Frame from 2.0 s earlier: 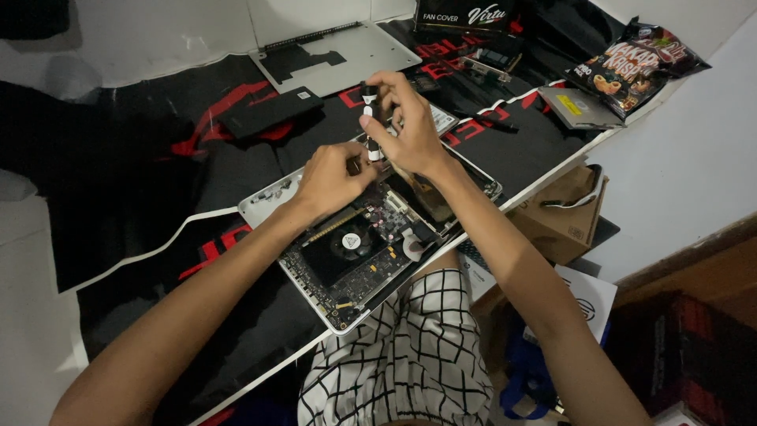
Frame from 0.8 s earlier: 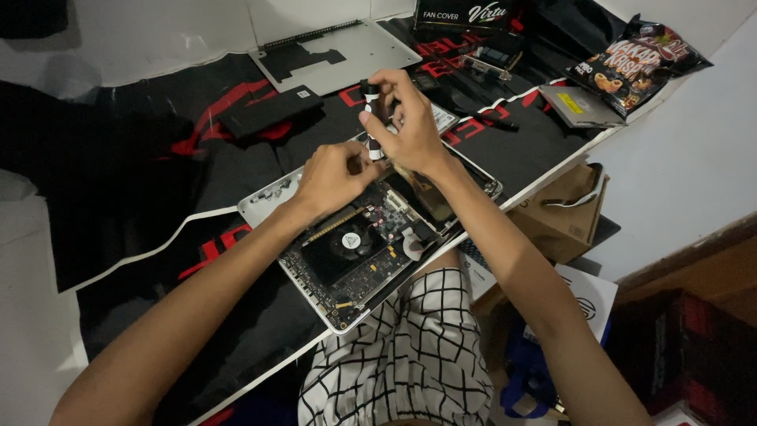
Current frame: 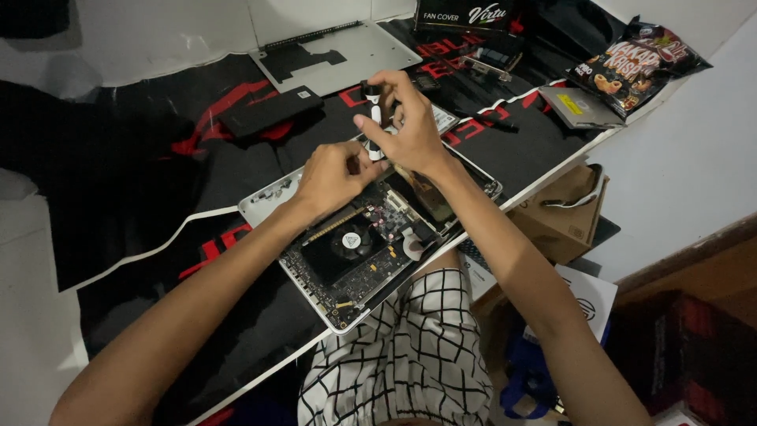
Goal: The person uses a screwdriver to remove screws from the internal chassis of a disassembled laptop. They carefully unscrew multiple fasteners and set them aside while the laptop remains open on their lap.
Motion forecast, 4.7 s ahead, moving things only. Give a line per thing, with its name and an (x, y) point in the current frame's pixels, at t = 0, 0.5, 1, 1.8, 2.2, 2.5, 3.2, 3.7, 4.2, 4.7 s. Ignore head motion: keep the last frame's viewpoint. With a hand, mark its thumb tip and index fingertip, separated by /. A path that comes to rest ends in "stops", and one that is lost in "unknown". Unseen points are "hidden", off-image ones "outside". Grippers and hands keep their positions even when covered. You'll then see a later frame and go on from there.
right hand: (358, 120)/(371, 87) (356, 119)/(371, 87) (356, 122)/(371, 87) (361, 116)/(369, 86) (364, 115)/(370, 85) (364, 114)/(370, 85) (362, 114)/(368, 87) (368, 114)/(371, 85) (364, 110)/(372, 85) (370, 106)/(379, 84)

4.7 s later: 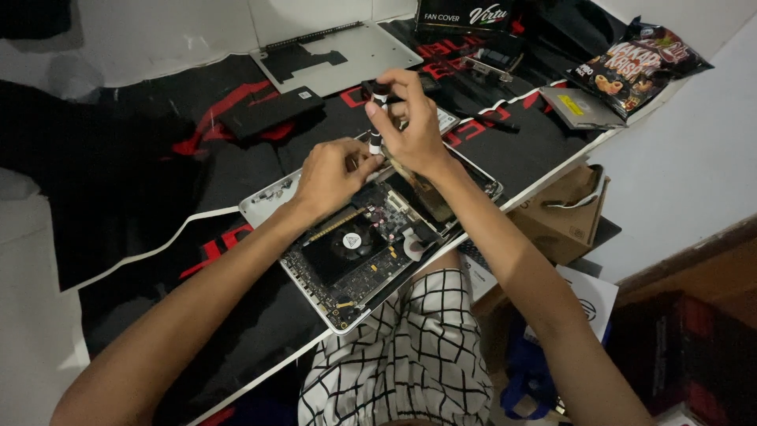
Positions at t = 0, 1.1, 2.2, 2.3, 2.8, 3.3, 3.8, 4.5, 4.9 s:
black and white screwdriver: (375, 120) (366, 127) (369, 130) (371, 129) (369, 128) (371, 124) (389, 102) (406, 89) (407, 79)
right hand: (370, 107)/(379, 84) (356, 128)/(362, 90) (360, 123)/(364, 92) (359, 123)/(365, 93) (358, 123)/(363, 91) (351, 124)/(367, 91) (373, 97)/(394, 62) (397, 77)/(413, 49) (396, 64)/(408, 44)

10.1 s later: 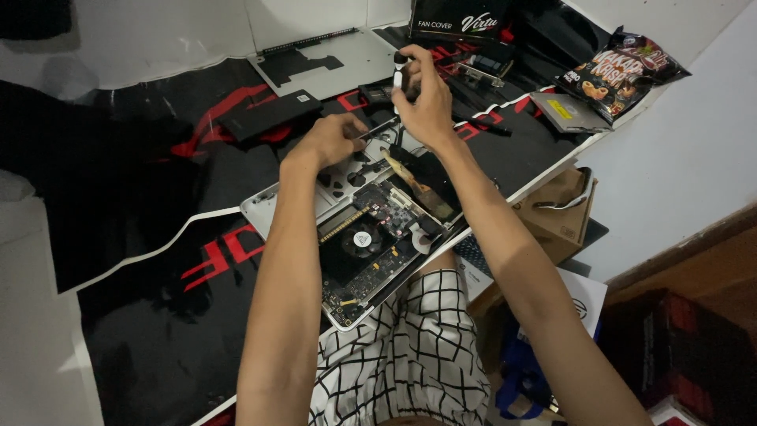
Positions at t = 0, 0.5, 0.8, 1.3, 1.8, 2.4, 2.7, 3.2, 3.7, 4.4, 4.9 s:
black and white screwdriver: (399, 86) (398, 85) (395, 87) (370, 100) (375, 106) (375, 105) (375, 104) (377, 103) (375, 105) stops
left hand: (362, 145)/(367, 133) (362, 144)/(367, 134) (367, 141)/(368, 135) (372, 133)/(371, 131) (380, 139)/(363, 144) (377, 146)/(364, 150) (377, 146)/(363, 149) (382, 143)/(374, 141) (384, 143)/(374, 141) (383, 137)/(372, 142) (382, 135)/(365, 143)
right hand: (395, 90)/(402, 55) (393, 89)/(402, 54) (389, 86)/(403, 56) (364, 104)/(377, 64) (360, 103)/(384, 109) (367, 102)/(376, 108) (360, 106)/(373, 107) (357, 112)/(376, 111) (358, 116)/(376, 115) (356, 108)/(374, 109) (360, 106)/(381, 110)

